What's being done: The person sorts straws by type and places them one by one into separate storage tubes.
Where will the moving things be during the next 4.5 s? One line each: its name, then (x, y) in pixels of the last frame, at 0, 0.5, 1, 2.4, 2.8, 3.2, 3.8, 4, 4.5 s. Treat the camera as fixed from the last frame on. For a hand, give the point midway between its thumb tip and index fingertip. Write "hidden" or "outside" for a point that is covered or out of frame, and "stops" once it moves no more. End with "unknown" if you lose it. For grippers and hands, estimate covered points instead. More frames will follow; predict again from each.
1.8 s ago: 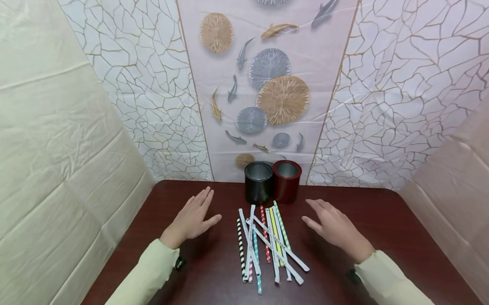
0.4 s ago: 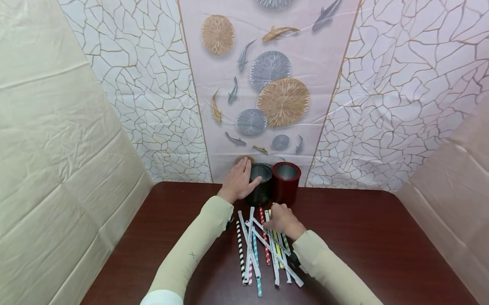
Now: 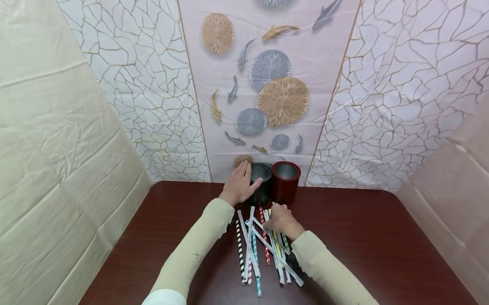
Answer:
white paper-wrapped straw: (274, 247) (275, 245) (278, 240) (276, 176) (275, 155) (269, 142) (262, 156) (262, 169) (259, 175)
right hand: (271, 224) (275, 221) (277, 217) (283, 157) (282, 139) (277, 129) (269, 142) (269, 143) (280, 145)

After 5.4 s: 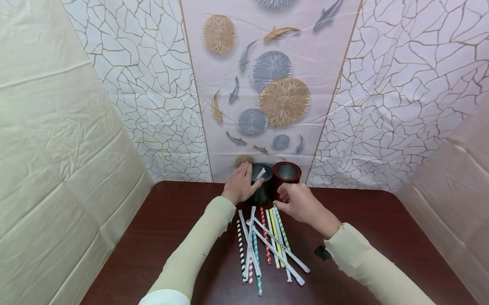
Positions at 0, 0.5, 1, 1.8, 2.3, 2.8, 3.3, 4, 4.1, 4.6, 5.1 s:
white paper-wrapped straw: (281, 245) (281, 245) (279, 244) (281, 241) (294, 234) (299, 207) (295, 172) (272, 142) (270, 140) (261, 163) (265, 176)
right hand: (280, 198) (272, 222) (268, 230) (270, 227) (281, 219) (291, 198) (285, 155) (272, 122) (272, 124) (270, 133) (281, 144)

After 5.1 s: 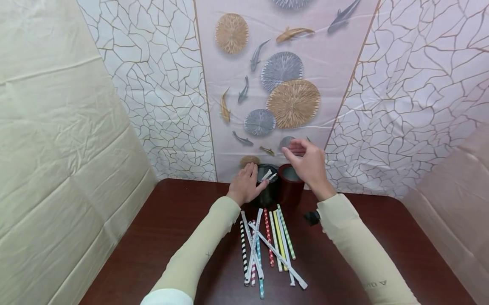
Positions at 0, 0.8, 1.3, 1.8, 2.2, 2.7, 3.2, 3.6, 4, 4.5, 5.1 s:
white paper-wrapped straw: (254, 246) (254, 246) (254, 246) (255, 246) (260, 246) (262, 241) (275, 239) (285, 223) (291, 199) (293, 160) (288, 129)
white paper-wrapped straw: (277, 254) (277, 254) (277, 254) (278, 255) (271, 261) stops
right hand: (290, 146) (280, 201) (266, 222) (263, 229) (263, 228) (266, 223) (277, 217) (286, 204) (292, 180) (298, 144) (296, 121)

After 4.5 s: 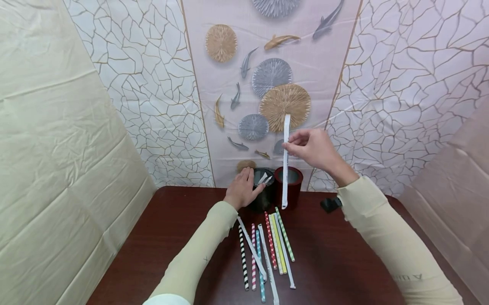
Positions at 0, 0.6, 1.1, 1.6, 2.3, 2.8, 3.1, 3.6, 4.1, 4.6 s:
white paper-wrapped straw: (286, 162) (280, 132) (266, 156) (264, 179) stops
right hand: (289, 146) (287, 124) (272, 148) (273, 150) (274, 171) (264, 196) (258, 209) (250, 226) stops

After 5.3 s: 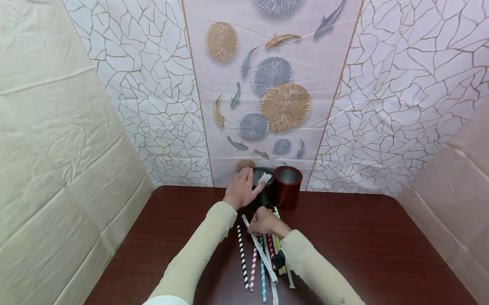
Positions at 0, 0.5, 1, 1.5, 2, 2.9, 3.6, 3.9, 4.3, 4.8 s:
white paper-wrapped straw: (259, 248) (272, 248) (284, 245) (282, 218) (279, 180) (277, 134) (263, 164) (264, 178) stops
right hand: (256, 231) (264, 229) (275, 226) (276, 203) (279, 170) (284, 126) (269, 150) (274, 149) (283, 159) (288, 183)

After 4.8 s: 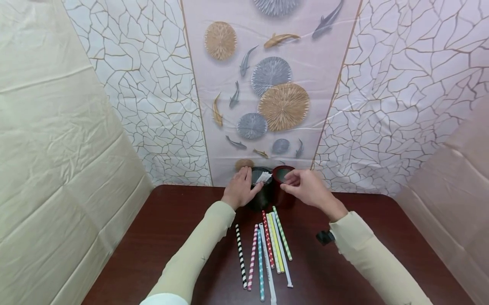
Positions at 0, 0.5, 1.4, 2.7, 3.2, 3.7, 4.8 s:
white paper-wrapped straw: (281, 248) (281, 248) (281, 248) (282, 246) (286, 240) (287, 227) (286, 175)
right hand: (287, 183) (285, 211) (280, 225) (279, 223) (281, 214) (284, 201) (286, 155)

